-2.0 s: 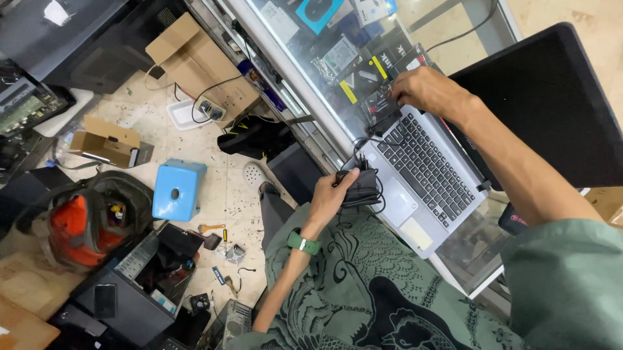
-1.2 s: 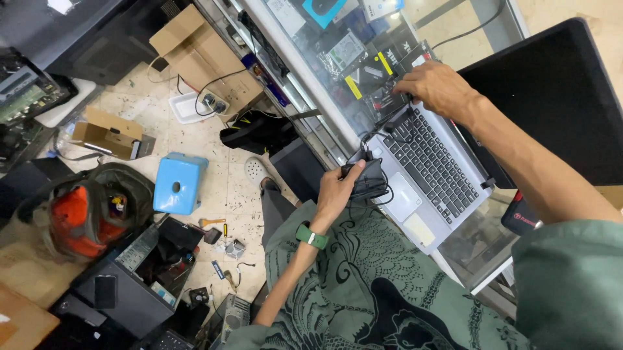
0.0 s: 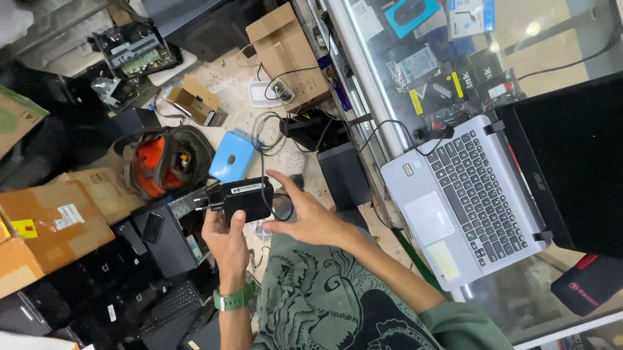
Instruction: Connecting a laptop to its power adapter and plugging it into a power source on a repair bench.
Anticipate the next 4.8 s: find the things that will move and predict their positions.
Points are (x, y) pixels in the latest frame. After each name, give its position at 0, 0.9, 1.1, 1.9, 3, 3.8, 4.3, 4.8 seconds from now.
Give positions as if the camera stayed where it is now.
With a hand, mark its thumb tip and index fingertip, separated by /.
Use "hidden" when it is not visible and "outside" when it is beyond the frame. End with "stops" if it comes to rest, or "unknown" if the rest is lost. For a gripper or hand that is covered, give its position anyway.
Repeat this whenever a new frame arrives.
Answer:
black laptop power adapter: (245, 198) (187, 140) (186, 146) (273, 119) (281, 116) (278, 113) (262, 114) (267, 109)
black charger with white cable: (279, 88) (279, 88) (279, 88) (273, 85) (266, 6) (266, 47) (267, 69) (277, 68)
left hand: (241, 209)/(223, 194) (182, 121)/(198, 127) (188, 118)/(206, 132) (272, 104)/(267, 99) (281, 103)/(275, 92) (274, 99)/(278, 105) (260, 101)/(264, 106) (268, 96)/(272, 97)
right hand: (265, 233)/(269, 179) (226, 125)/(238, 123) (241, 107)/(249, 106) (271, 90)/(279, 85) outside/(262, 2) unknown

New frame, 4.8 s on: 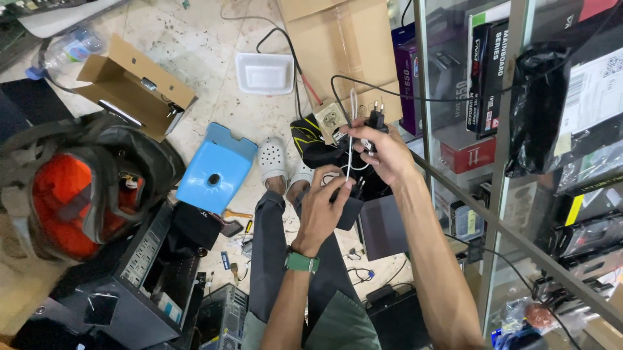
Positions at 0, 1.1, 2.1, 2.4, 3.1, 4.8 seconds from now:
black laptop power adapter: (348, 211) (381, 258) (342, 254) (346, 239) (350, 299) (318, 214)
black charger with white cable: (373, 129) outside outside outside (377, 215) hidden
left hand: (349, 184)/(354, 183) (387, 219)/(407, 201) (352, 219)/(372, 193) (354, 199)/(364, 202) (374, 278)/(359, 286) (314, 215)/(281, 192)
right hand: (347, 131)/(349, 126) outside unknown

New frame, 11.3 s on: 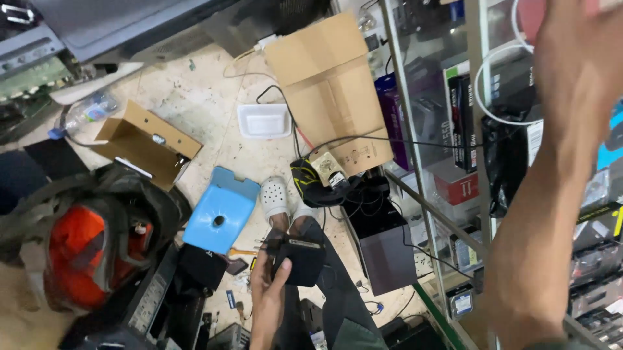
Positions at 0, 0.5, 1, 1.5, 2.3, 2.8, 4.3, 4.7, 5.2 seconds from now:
black laptop power adapter: (301, 262) (370, 282) (402, 261) (358, 189) (362, 172) (362, 162) (332, 175) (330, 172) (329, 179)
black charger with white cable: (511, 63) (519, 94) stops
left hand: (288, 261)/(266, 247) (359, 280)/(351, 260) (393, 299)/(406, 306) (426, 327)/(430, 328) (426, 334)/(435, 315) outside (424, 347)/(425, 331) (414, 342)/(416, 331) (394, 326)/(405, 316)
right hand: (528, 32)/(556, 30) (372, 286)/(366, 257) (419, 269)/(401, 269) (361, 202)/(366, 183) (363, 185)/(338, 177) (367, 179)/(346, 167) (303, 166)/(321, 163) (301, 164)/(311, 161) outside

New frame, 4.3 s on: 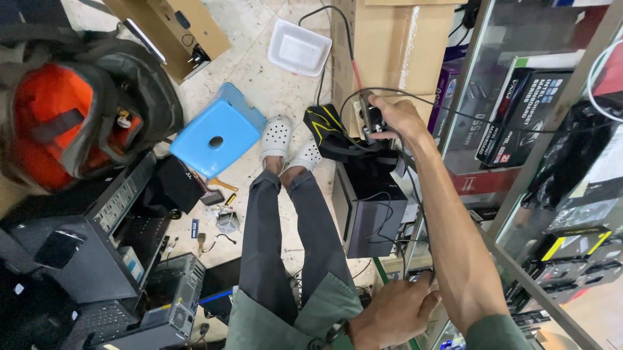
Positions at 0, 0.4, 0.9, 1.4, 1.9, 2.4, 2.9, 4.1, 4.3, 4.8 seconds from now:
left hand: (438, 297)/(435, 286) (429, 292)/(427, 284) (420, 273)/(426, 268) (450, 295)/(427, 257) (483, 323)/(476, 302) (431, 274)/(425, 257) (467, 294)/(462, 278) outside outside outside
right hand: (368, 95)/(377, 102) (368, 91)/(367, 96) (466, 306)/(441, 341) (436, 342)/(435, 313) outside outside outside outside outside outside

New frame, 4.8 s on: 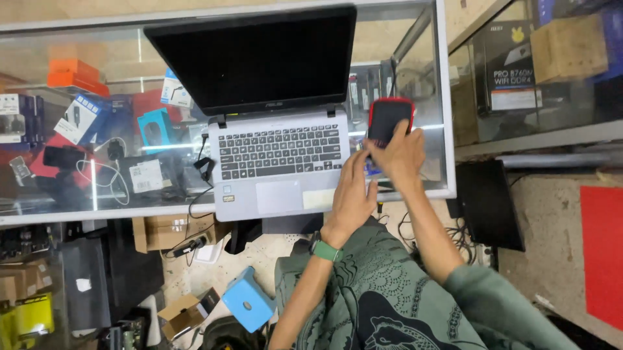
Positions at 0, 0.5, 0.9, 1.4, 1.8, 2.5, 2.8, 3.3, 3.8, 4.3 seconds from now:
black and red hard drive pouch: (389, 122) (387, 138) (389, 136) (394, 133) (392, 139) stops
short black USB cable: (393, 78) (413, 106) (428, 126) (471, 90) (463, 152) (441, 152) (443, 146) (433, 156) (396, 165) (425, 155)
left hand: (374, 183)/(368, 153) (414, 141)/(381, 112) (410, 141)/(383, 112) (425, 128)/(387, 112) (415, 134)/(432, 147) (406, 145)/(420, 170) (425, 139)/(434, 163) (405, 152)/(419, 173) (376, 164)/(397, 179) (412, 146)/(428, 184)
right hand: (367, 145)/(395, 133) (406, 119)/(391, 115) (398, 117)/(394, 119) (442, 91)/(433, 87) (439, 132)/(427, 129) (445, 146)/(434, 134) (440, 145)/(432, 135) (429, 162)/(417, 134) (392, 166)/(383, 148) (415, 164)/(397, 149)

